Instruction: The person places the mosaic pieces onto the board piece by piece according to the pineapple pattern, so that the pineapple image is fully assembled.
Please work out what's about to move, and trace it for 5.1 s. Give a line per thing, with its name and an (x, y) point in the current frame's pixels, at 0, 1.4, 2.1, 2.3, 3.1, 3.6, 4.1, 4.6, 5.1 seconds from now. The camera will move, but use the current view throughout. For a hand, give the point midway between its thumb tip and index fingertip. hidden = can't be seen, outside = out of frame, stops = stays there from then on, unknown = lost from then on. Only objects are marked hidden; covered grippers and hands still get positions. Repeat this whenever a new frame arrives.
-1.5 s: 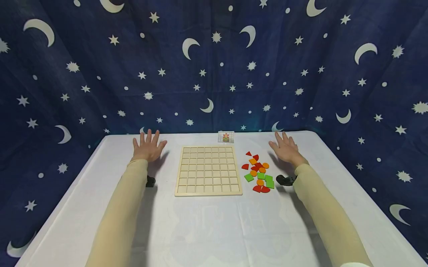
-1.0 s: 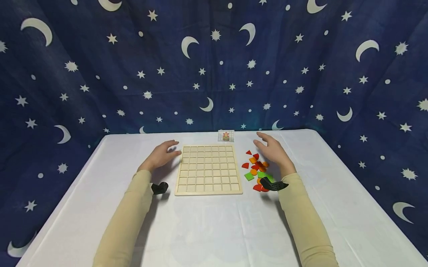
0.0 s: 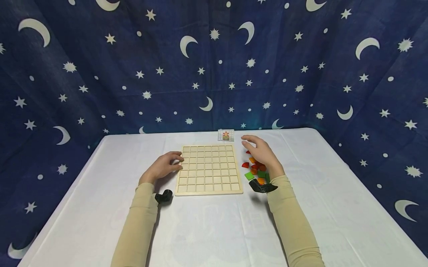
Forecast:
red triangle mosaic piece: (248, 152) (248, 152) (248, 152) (247, 152) (230, 149) (217, 152) (206, 154) stops
right hand: (244, 139) (251, 151) (251, 152) (251, 152) (233, 148) (219, 151) (208, 153) stops

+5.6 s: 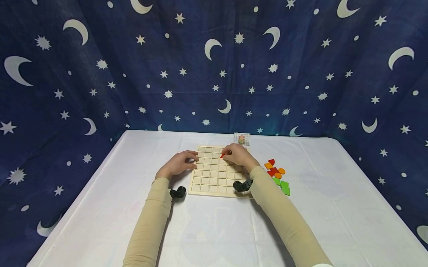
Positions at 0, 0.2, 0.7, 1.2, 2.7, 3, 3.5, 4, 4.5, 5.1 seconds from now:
orange square mosaic piece: (268, 165) (268, 165) (268, 165) (268, 165) (265, 161) (265, 160) (254, 155) (235, 156) (223, 160) (222, 161)
right hand: (224, 156) (227, 152) (248, 148) (268, 153) (267, 162) (267, 161) (255, 155) (235, 157) (223, 162) (223, 162)

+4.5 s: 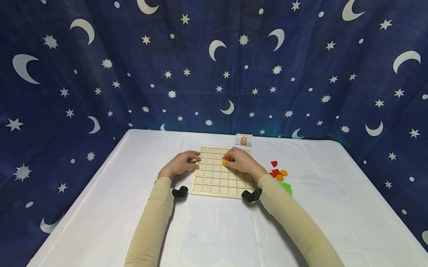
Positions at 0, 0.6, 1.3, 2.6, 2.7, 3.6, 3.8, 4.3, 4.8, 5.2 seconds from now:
red quarter-circle mosaic piece: (274, 163) (274, 163) (274, 163) (273, 163) (272, 162) (268, 161) (268, 161) (268, 161) (266, 161) (253, 161)
right hand: (226, 163) (225, 163) (240, 158) (272, 163) (272, 164) (269, 163) (269, 163) (268, 164) (267, 164) (253, 164)

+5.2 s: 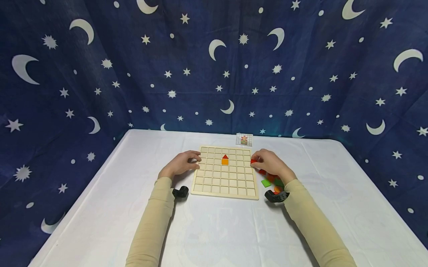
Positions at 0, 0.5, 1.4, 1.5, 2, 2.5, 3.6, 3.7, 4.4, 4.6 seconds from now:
red quarter-circle mosaic piece: (253, 161) (235, 160) stops
red quarter-circle mosaic piece: (262, 172) (262, 172) (262, 172) (262, 172) (262, 172) (262, 172) (262, 167) (262, 167) (261, 161) (256, 158)
right hand: (254, 164) (235, 163) (233, 163) (233, 162) (243, 161) (262, 165) (262, 169) (262, 169) (261, 164) (256, 161)

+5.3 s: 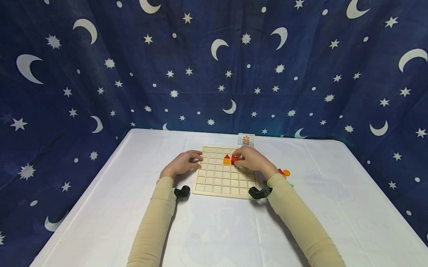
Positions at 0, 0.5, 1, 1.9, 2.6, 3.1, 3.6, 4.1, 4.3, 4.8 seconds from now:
red quarter-circle mosaic piece: (235, 158) (220, 160) stops
orange circle mosaic piece: (286, 173) (286, 173) (286, 173) (286, 173) (286, 173) (286, 173) (286, 173) (285, 171) (284, 170) (260, 161)
right hand: (236, 161) (221, 161) (220, 162) (220, 162) (234, 154) (273, 158) (282, 170) (288, 173) (286, 172) (261, 162)

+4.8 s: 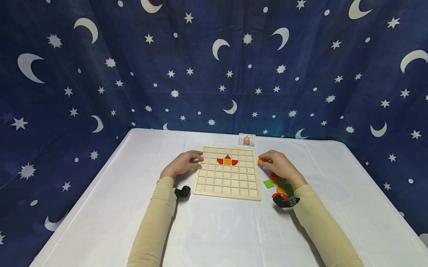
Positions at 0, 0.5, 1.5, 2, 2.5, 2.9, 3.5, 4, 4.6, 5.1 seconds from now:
orange circle mosaic piece: (261, 161) (230, 167) stops
red quarter-circle mosaic piece: (279, 172) (279, 172) (279, 172) (279, 172) (279, 172) (278, 171) (274, 167) (273, 167) (269, 167) (268, 167)
right hand: (262, 162) (231, 168) (237, 166) (274, 166) (278, 170) (280, 172) (276, 169) (275, 167) (274, 168) (269, 169)

